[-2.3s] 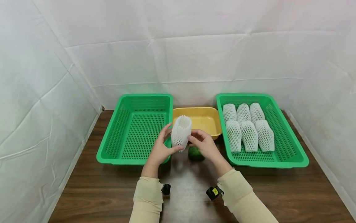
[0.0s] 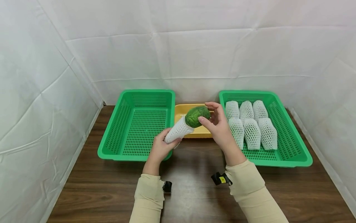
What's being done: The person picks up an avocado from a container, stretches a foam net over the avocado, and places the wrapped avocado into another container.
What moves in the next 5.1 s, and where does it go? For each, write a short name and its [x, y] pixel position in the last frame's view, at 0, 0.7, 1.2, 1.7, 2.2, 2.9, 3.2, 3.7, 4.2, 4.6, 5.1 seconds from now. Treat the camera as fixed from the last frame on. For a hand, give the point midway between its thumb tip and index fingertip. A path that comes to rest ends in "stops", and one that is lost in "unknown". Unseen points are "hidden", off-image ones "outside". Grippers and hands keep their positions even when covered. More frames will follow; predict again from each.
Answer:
white foam net sleeve: [179, 130] [179, 133] [185, 136] [190, 139] [196, 139] [195, 137] [200, 137] [233, 127] [250, 131] [246, 141] [245, 149]
green avocado: [197, 116] [188, 120] [189, 122] [190, 130] [195, 133] [195, 133] [201, 133] [237, 127] [255, 132] [251, 141] [249, 150]
left hand: [181, 133] [185, 129] [193, 124] [196, 123] [201, 121] [195, 118] [197, 117] [189, 125] [172, 145] stops
right hand: [203, 111] [193, 116] [194, 116] [195, 118] [201, 120] [204, 117] [199, 130] [234, 124] [253, 130] [248, 139] [247, 147]

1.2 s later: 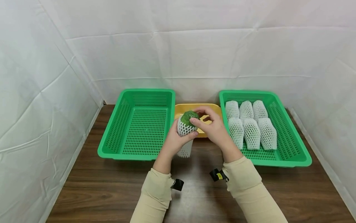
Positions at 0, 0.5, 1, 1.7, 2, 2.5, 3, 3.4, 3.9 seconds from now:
white foam net sleeve: [185, 136] [190, 138] [195, 139] [195, 136] [200, 136] [233, 127] [250, 131] [245, 141] [245, 149]
green avocado: [189, 122] [190, 129] [195, 132] [195, 132] [201, 133] [237, 127] [255, 132] [251, 141] [249, 150]
left hand: [193, 123] [196, 122] [201, 121] [195, 118] [197, 117] [189, 124] [172, 145] stops
right hand: [194, 115] [195, 117] [201, 120] [204, 116] [199, 129] [234, 124] [253, 130] [248, 139] [246, 147]

